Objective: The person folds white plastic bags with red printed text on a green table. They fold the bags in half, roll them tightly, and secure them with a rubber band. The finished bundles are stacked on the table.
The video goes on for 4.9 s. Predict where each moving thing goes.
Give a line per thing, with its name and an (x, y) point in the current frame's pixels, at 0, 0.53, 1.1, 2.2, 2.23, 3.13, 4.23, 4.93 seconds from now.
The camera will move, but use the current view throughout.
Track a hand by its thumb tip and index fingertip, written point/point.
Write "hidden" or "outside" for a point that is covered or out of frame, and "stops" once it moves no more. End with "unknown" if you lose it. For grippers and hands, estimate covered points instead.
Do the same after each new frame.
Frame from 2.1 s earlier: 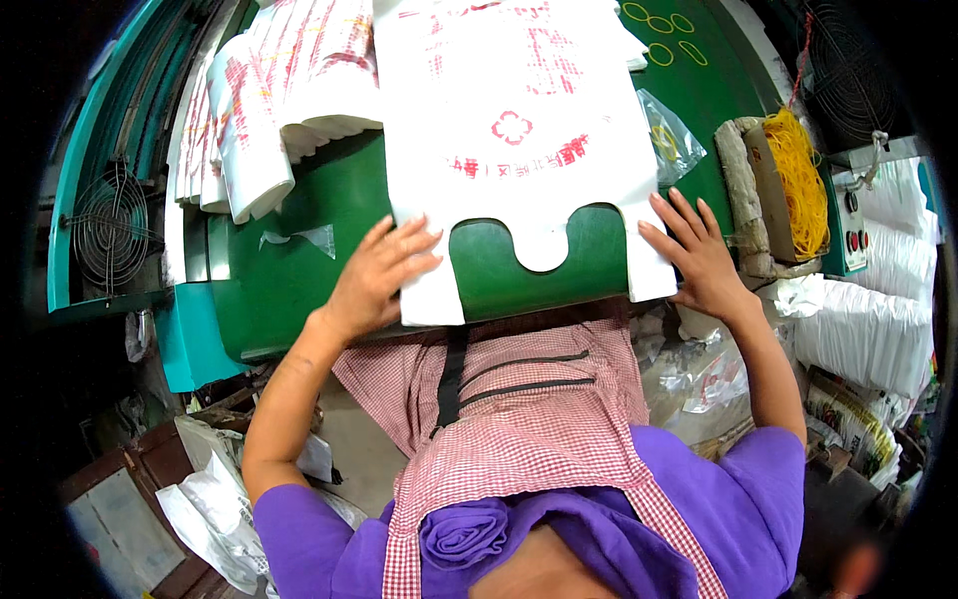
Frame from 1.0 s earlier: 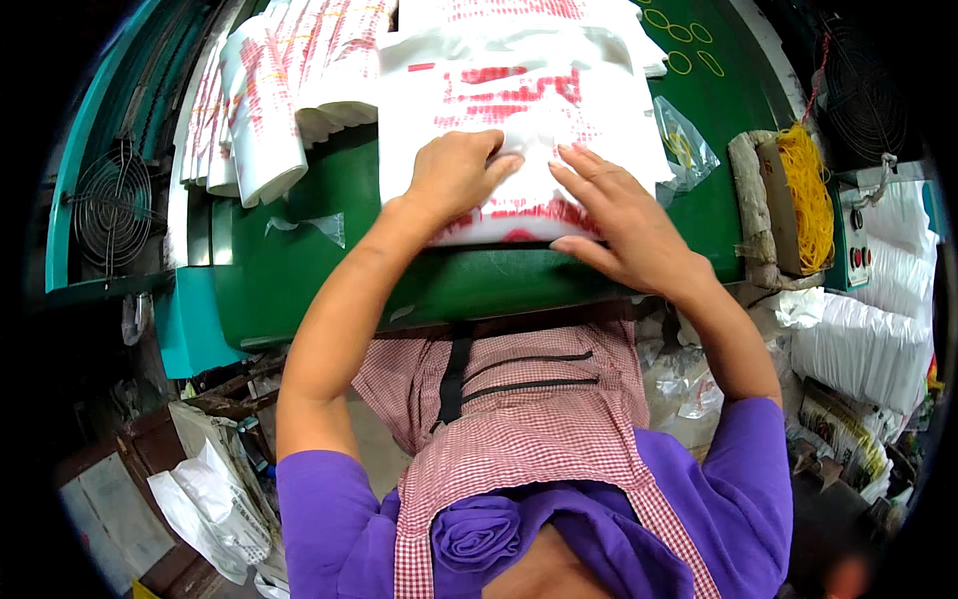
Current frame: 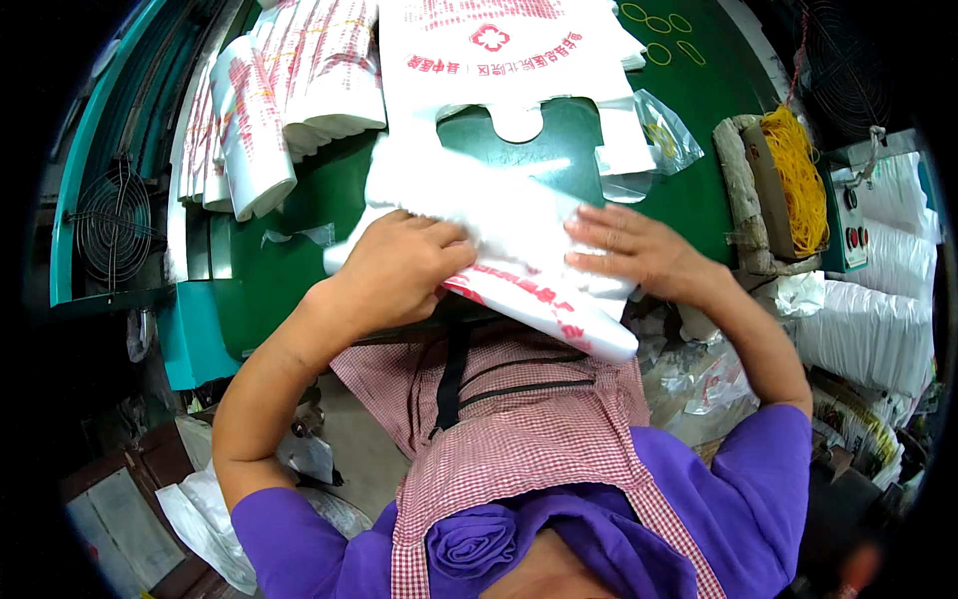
stack of white bags with red print: (494, 247) (511, 261) (603, 322) (481, 295) (467, 291) (181, 155) stops
stack of white bags with red print: (501, 52) (501, 52) (501, 52) (501, 52) (501, 52) (516, 151) (510, 146) (519, 83)
yellow rubber band: hidden hidden hidden (467, 374) (455, 340) hidden hidden hidden
clear plastic scrap: (666, 135) (666, 135) (666, 135) (666, 135) (666, 135) (673, 202) hidden hidden
left hand: (439, 283)/(456, 267) (459, 307)/(498, 270) (557, 354)/(555, 314) (396, 312)/(377, 269) (372, 295)/(350, 257) (411, 328)/(455, 295) (470, 208)/(470, 195) (512, 157)/(521, 150)
right hand: (613, 261)/(572, 257) (598, 314)/(595, 255) (722, 233)/(725, 225) (508, 391)/(495, 386) (509, 356)/(493, 345) (694, 191)/(706, 168) (656, 269)/(637, 255) (562, 149)/(562, 110)

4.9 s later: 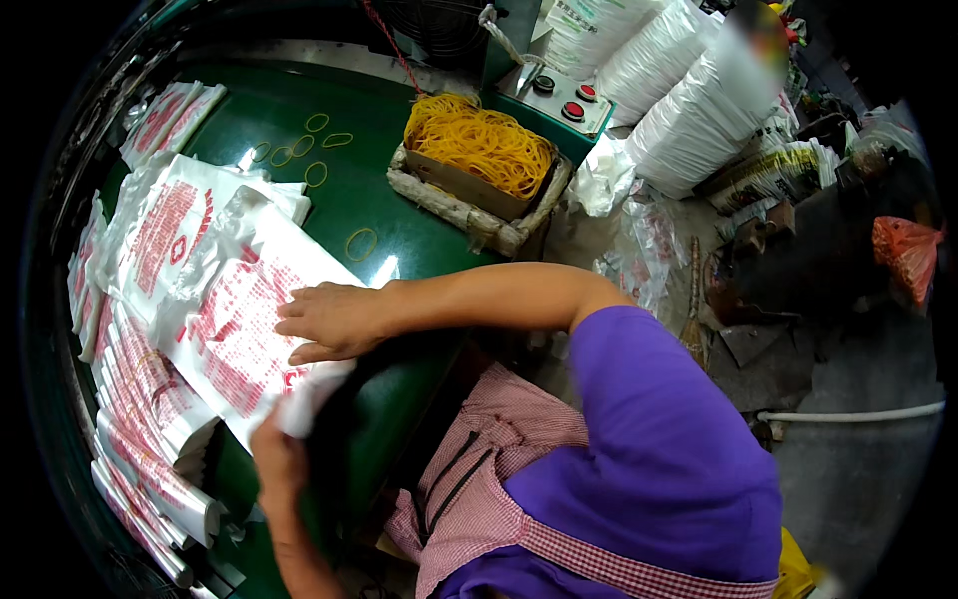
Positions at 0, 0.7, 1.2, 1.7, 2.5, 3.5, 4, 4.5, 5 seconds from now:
stack of white bags with red print: (262, 322) (264, 347) (330, 424) (357, 442) (326, 407) (158, 524) (144, 524) stops
stack of white bags with red print: (172, 232) (172, 232) (172, 232) (172, 232) (172, 232) (214, 266) (310, 377) (309, 366) (300, 357)
left hand: (292, 405)/(294, 392) (291, 451)/(286, 421) (303, 493)/(301, 475) (358, 516)/(344, 483) (289, 510)/(273, 479) (174, 545)/(142, 527) (395, 557)/(377, 521) (330, 433)/(313, 423) (341, 453)/(334, 428)
right hand: (307, 372)/(285, 337) (353, 356)/(337, 351) (389, 382)/(361, 411) (424, 446)/(388, 420) (294, 421)/(283, 413) (242, 317)/(229, 308) (491, 405)/(420, 395) (365, 396)/(340, 378) (336, 399)/(300, 377)

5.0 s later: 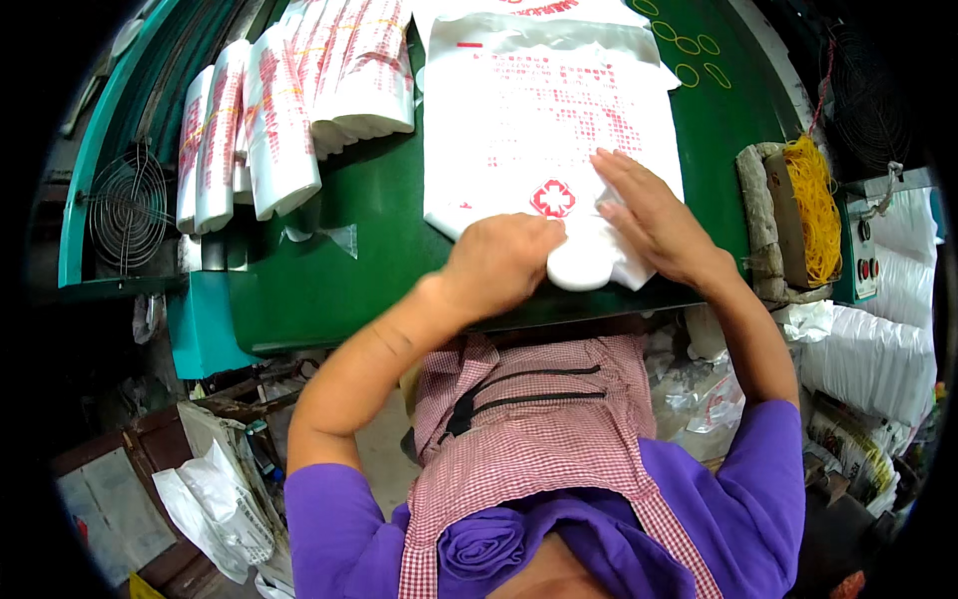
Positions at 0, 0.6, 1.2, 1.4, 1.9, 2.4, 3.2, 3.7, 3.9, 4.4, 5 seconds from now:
stack of white bags with red print: (551, 150) (541, 147) (518, 230) (527, 212) (532, 240) (541, 284) (490, 252) (440, 248) (446, 221) (563, 237) (241, 128)
stack of white bags with red print: (531, 7) (531, 7) (531, 7) (531, 7) (531, 7) (531, 7) (531, 7) (531, 7) (531, 7) (531, 7) (504, 16)
yellow rubber band: (686, 75) (686, 75) (686, 75) (686, 75) (686, 75) (686, 75) (686, 75) (687, 70) (691, 93) hidden hidden
thin translucent plastic offcut: hidden hidden (557, 103) (557, 103) (557, 103) (545, 104) (824, 301) hidden hidden hidden hidden
left hand: (542, 247)/(560, 225) (521, 213)/(535, 191) (482, 270)/(504, 251) (484, 242)/(508, 231) (490, 222)/(489, 192) (538, 286)/(531, 249) (508, 242)/(503, 210) (426, 250)/(434, 211) (415, 235)/(422, 194) (499, 266)/(520, 188) (249, 107)/(253, 83)
right hand: (604, 211)/(593, 165) (610, 296)/(597, 253) (638, 238)/(594, 230) (648, 239)/(596, 229) (634, 243)/(622, 216) (598, 139)/(588, 130) (793, 321)/(802, 312) (683, 78)/(693, 74) (679, 85)/(677, 83) (716, 175)/(689, 87) (550, 83)/(548, 77)

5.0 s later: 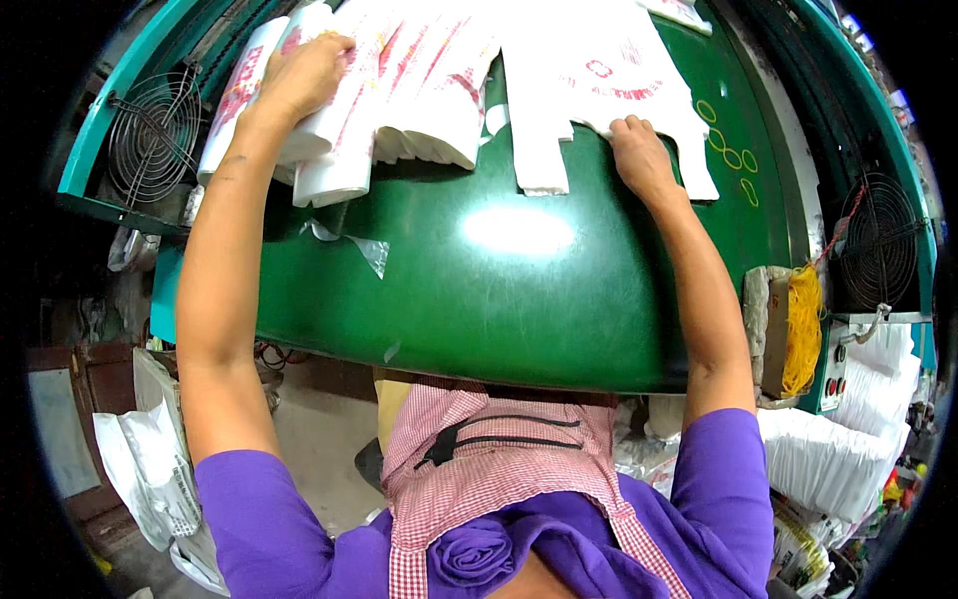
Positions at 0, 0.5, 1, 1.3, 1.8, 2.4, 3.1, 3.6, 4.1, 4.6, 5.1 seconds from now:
stack of white bags with red print: (307, 82) (337, 62) stops
stack of white bags with red print: (599, 72) (586, 225) (596, 211) (601, 198) (593, 182) (606, 221) (584, 262) (602, 268) (587, 277) (605, 318) (553, 211)
yellow rubber band: (748, 192) (748, 192) (748, 192) (748, 192) (748, 192) (748, 192) (748, 192) (748, 192) (699, 134) hidden hidden
left hand: (337, 62)/(347, 41) (445, 368)/(496, 343) (562, 266)/(553, 243) (548, 314)/(587, 285) (584, 215)/(573, 196) (526, 282)/(551, 270) (550, 272)/(566, 257) (575, 263)/(590, 216) (547, 297)/(540, 262) (580, 323)/(595, 265) (522, 207)/(526, 184)
right hand: (613, 143)/(612, 137) (653, 383)/(659, 327) (675, 339)/(667, 324) (596, 292)/(606, 273) (606, 285)/(617, 225) (690, 254)/(668, 227) (675, 314)/(657, 276) (658, 227)/(664, 214) (686, 153)/(687, 152) (751, 281)/(727, 262) (564, 209)/(577, 170)

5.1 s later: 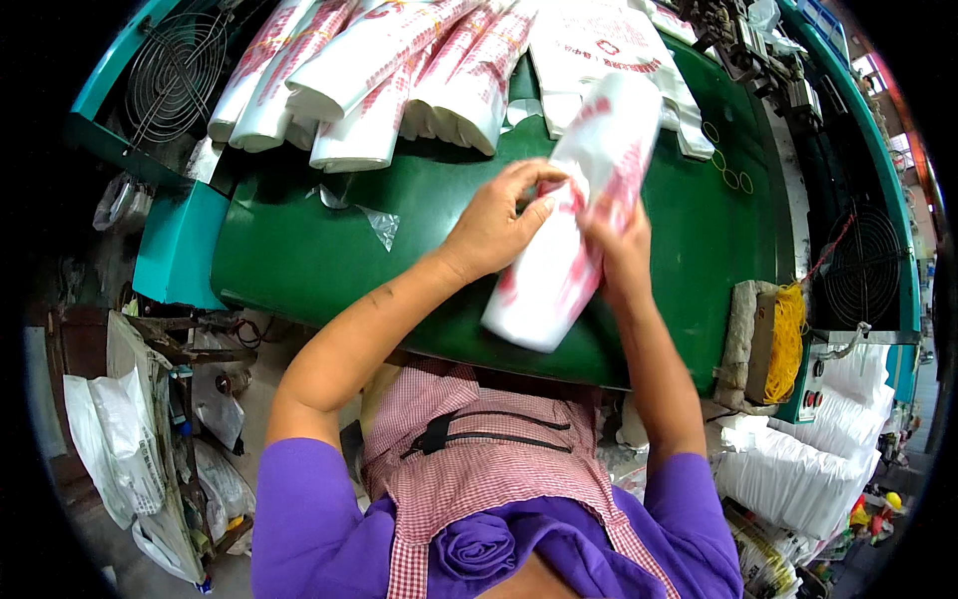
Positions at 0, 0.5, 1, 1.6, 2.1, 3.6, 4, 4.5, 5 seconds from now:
stack of white bags with red print: (576, 210) (490, 100) (464, 76) (500, 82) stops
stack of white bags with red print: (606, 48) (602, 71) (594, 127) (610, 237) (610, 216) (577, 287) (596, 290) (581, 293) (599, 252)
yellow rubber band: (730, 178) (730, 178) (730, 178) (730, 178) (730, 178) (730, 178) (730, 178) (730, 178) (663, 133)
left hand: (546, 202)/(552, 180) (497, 135)/(498, 114) (495, 132)/(501, 99) (489, 337)/(520, 324) (587, 292)/(618, 270) (554, 306)/(576, 293) (580, 300)/(594, 289) (604, 271)/(611, 240) (585, 277)/(584, 243)
right hand: (585, 210)/(599, 175) (614, 111)/(616, 87) (611, 226)/(632, 218) (668, 392)/(666, 362) (620, 289)/(629, 276) (665, 358)/(653, 331) (696, 356)/(678, 314) (684, 240)/(686, 226) (695, 211)/(694, 199)

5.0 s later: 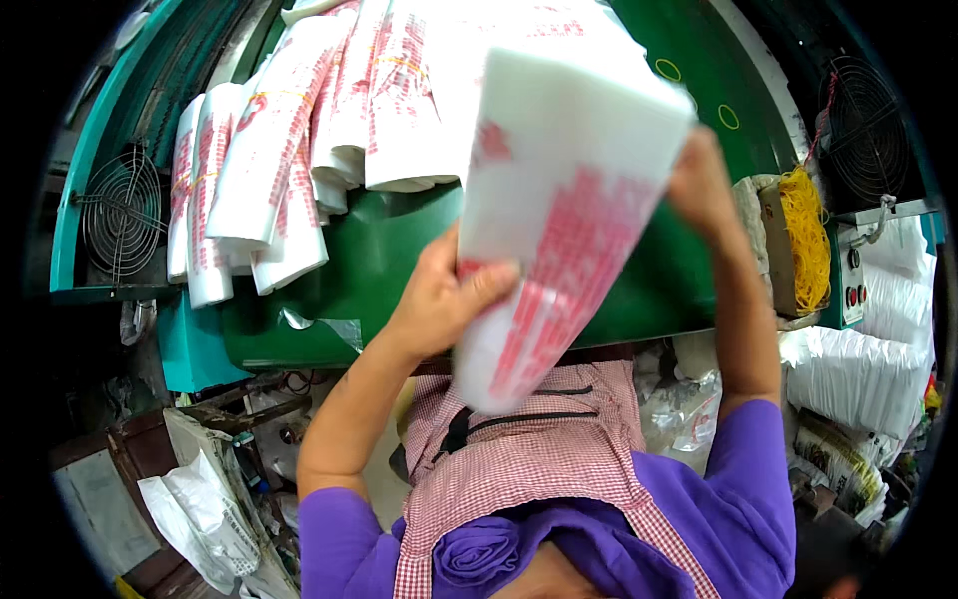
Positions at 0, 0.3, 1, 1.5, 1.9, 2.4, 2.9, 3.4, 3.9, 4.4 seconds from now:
stack of white bags with red print: (561, 225) (585, 252) (275, 199) (413, 151) stops
stack of white bags with red print: (531, 27) (531, 27) (531, 27) (505, 74) (497, 66) (565, 136) (589, 203) (603, 211) (600, 184) (574, 164)
yellow rubber band: (615, 89) (529, 82) (258, 138) (417, 130) stops
left hand: (520, 275)/(516, 235) (542, 276)/(566, 230) (217, 159)/(198, 135) (475, 207)/(479, 169) (484, 220)/(487, 182) (508, 322)/(526, 265) (462, 366)/(513, 325) (459, 311)/(491, 299) (572, 232)/(585, 212) (579, 212)/(571, 204)
right hand: (639, 148)/(636, 133) (683, 215)/(651, 178) (498, 189)/(447, 151) (488, 9)/(490, 3) (498, 19)/(489, 1) (612, 245)/(607, 229) (577, 206)/(568, 151) (688, 338)/(684, 305) (613, 249)/(618, 229) (629, 274)/(627, 207)

